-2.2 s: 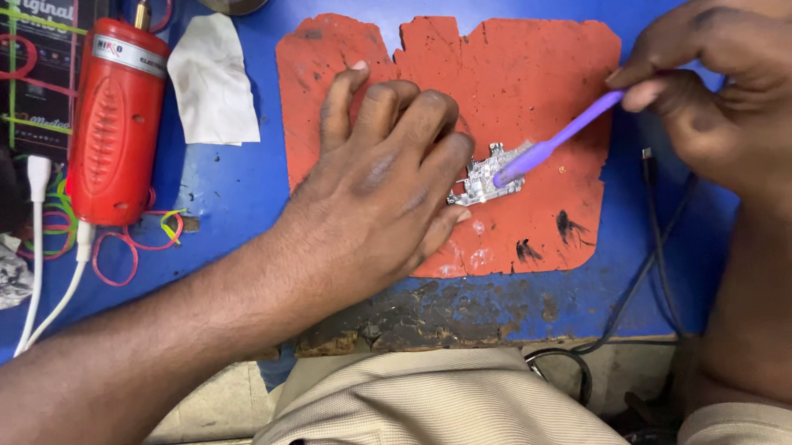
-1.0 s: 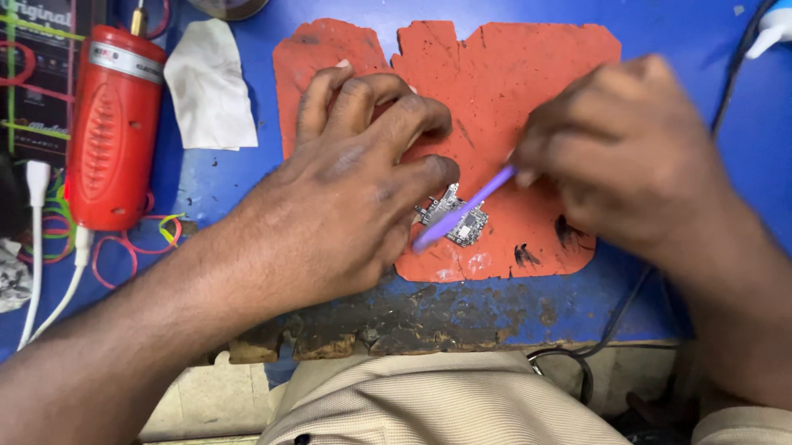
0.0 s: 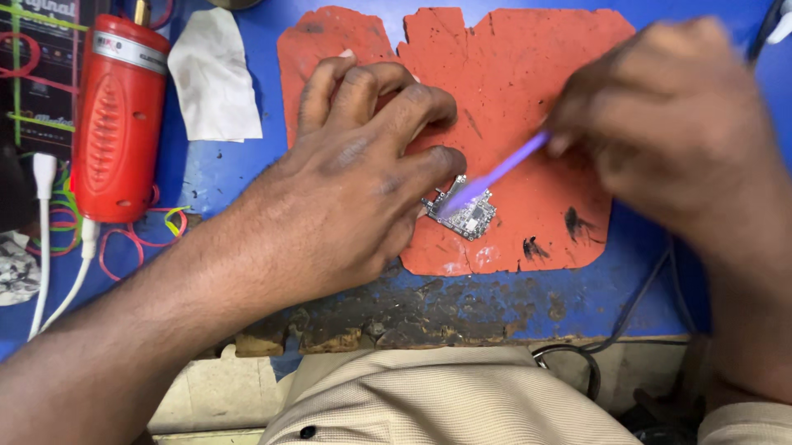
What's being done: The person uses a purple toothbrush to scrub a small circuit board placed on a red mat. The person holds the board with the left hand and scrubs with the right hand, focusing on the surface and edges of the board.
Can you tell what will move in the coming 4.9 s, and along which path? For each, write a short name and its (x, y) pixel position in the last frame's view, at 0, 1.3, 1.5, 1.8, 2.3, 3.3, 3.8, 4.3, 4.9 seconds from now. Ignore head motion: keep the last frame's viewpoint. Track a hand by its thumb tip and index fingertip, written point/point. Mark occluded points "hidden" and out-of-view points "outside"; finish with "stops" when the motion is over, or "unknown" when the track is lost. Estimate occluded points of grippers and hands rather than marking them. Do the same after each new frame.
purple toothbrush: (525, 151) (536, 143) (537, 150) (533, 157) (512, 182) (534, 171) (517, 190) (545, 144) (538, 140)
right hand: (588, 138)/(564, 143) (601, 125)/(574, 137) (604, 136)/(573, 139) (607, 144)/(577, 143) (580, 147)/(562, 148) (588, 145)/(565, 149) (595, 165)/(572, 162) (577, 134)/(567, 141) (582, 132)/(569, 137)

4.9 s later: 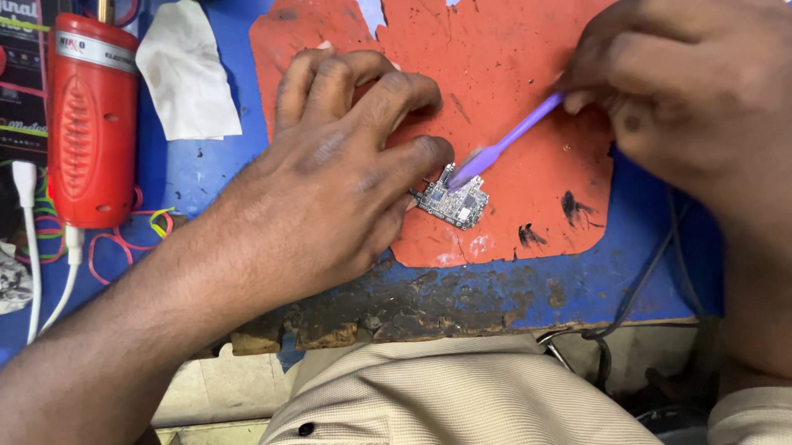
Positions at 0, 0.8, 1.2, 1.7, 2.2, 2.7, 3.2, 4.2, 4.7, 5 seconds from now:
purple toothbrush: (533, 119) (494, 160) (525, 119) (496, 159) (506, 152) (528, 131) (505, 173) (532, 155) (516, 172) (512, 164)
right hand: (580, 108)/(566, 114) (567, 128)/(543, 130) (578, 104)/(559, 111) (579, 130)/(554, 135) (577, 119)/(543, 123) (579, 134)/(555, 140) (581, 137)/(561, 143) (589, 123)/(562, 123) (590, 130)/(566, 132) (585, 119)/(552, 122)

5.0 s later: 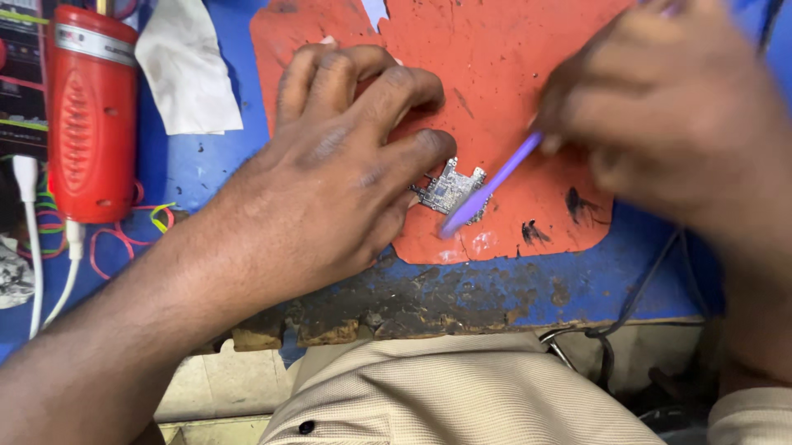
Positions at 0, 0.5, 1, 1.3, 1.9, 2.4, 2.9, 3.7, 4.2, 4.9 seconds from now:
purple toothbrush: (516, 159) (540, 117) (493, 166) (493, 162) (493, 161) (505, 151) (538, 119) (513, 164) (562, 105) (536, 127)
left hand: (396, 192)/(430, 157) (394, 190)/(428, 155) (399, 192)/(431, 156) (399, 193)/(431, 156) (398, 193)/(430, 155) (396, 192)/(429, 156) (397, 188)/(428, 156) (404, 214)/(416, 155) (423, 239)/(407, 164) (407, 202)/(403, 168)
right hand: (591, 114)/(557, 116) (575, 120)/(547, 121) (562, 130)/(539, 133) (565, 133)/(541, 133) (567, 126)/(542, 131) (576, 137)/(547, 134) (577, 119)/(558, 126) (612, 122)/(569, 109) (627, 91)/(579, 90) (595, 113)/(572, 113)

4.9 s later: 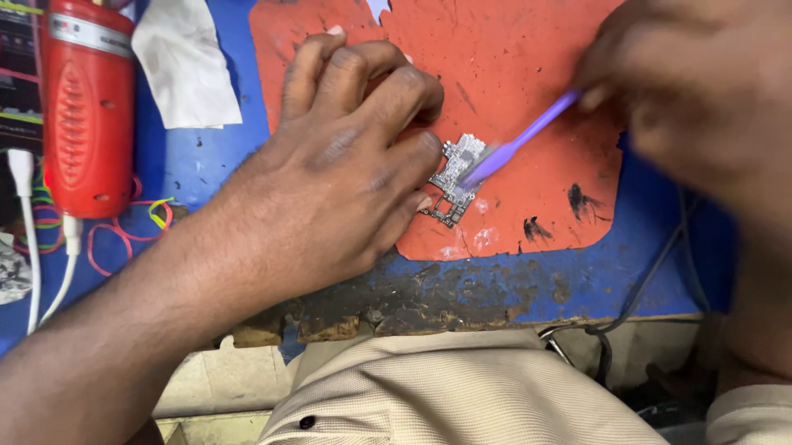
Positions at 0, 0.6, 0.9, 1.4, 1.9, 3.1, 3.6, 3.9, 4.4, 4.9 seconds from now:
purple toothbrush: (543, 121) (553, 110) (551, 114) (509, 149) (536, 102) (546, 97) (519, 133) (518, 134) (527, 109) (537, 115)
left hand: (413, 197)/(409, 162) (421, 207)/(416, 161) (422, 206)/(414, 163) (408, 203)/(420, 164) (407, 208)/(418, 160) (398, 209)/(415, 163) (401, 206)/(418, 165) (401, 203)/(417, 162) (399, 200)/(411, 163) (393, 199)/(409, 162)
right hand: (604, 108)/(581, 107) (626, 73)/(586, 88) (596, 117)/(567, 119) (596, 108)/(564, 108) (595, 92)/(566, 94) (593, 91)/(564, 92) (590, 101)/(563, 100) (579, 97)/(549, 101) (594, 101)/(564, 97) (612, 108)/(573, 108)

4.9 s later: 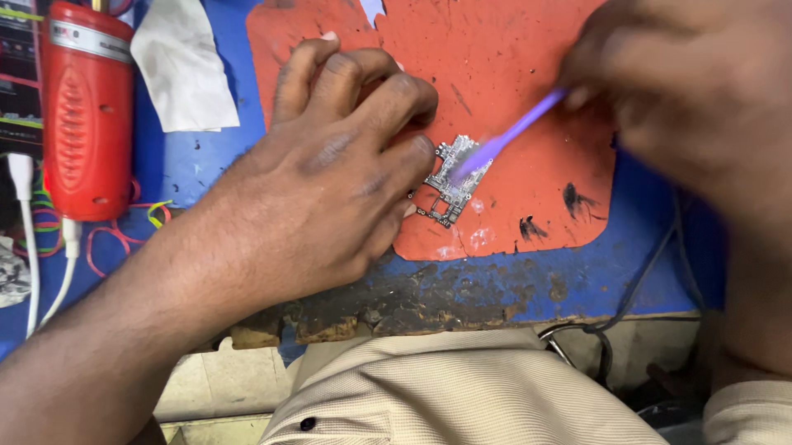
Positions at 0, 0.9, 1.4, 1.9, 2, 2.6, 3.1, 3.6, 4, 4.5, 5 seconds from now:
purple toothbrush: (531, 117) (505, 171) (555, 113) (532, 194) (497, 216) (387, 116) (404, 140) (403, 140) (392, 126) (404, 128) (419, 144)
left hand: (390, 200)/(405, 164) (391, 201)/(417, 158) (387, 205)/(417, 163) (540, 246)/(601, 149) (584, 257)/(617, 205) (348, 116)/(356, 99) (356, 126)/(368, 124) (351, 127)/(363, 126) (365, 128)/(369, 129) (385, 122)/(387, 115) (381, 125)/(383, 123)
right hand: (605, 110)/(566, 110) (591, 144)/(555, 132) (564, 94)/(535, 79) (592, 148)/(576, 118) (587, 159)/(576, 106) (589, 37)/(575, 36) (553, 76)/(550, 71) (549, 74)/(542, 76) (556, 84)/(541, 78) (550, 86)/(534, 81) (554, 90)/(539, 85)

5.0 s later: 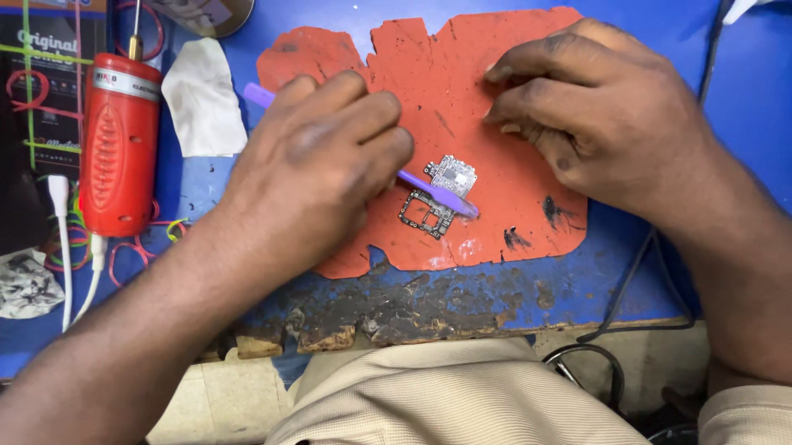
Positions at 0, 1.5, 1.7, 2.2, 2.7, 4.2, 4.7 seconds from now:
purple toothbrush: (403, 176) (402, 156) (385, 143) (384, 142) (405, 168) (417, 196) (374, 168)
left hand: (370, 160)/(370, 158) (370, 143)/(365, 140) (367, 139)/(357, 138) (368, 141)/(359, 140) (374, 153)/(371, 148) (385, 175)/(387, 165) (355, 170)/(365, 156)
right hand: (521, 124)/(505, 121) (517, 124)/(488, 126) stops

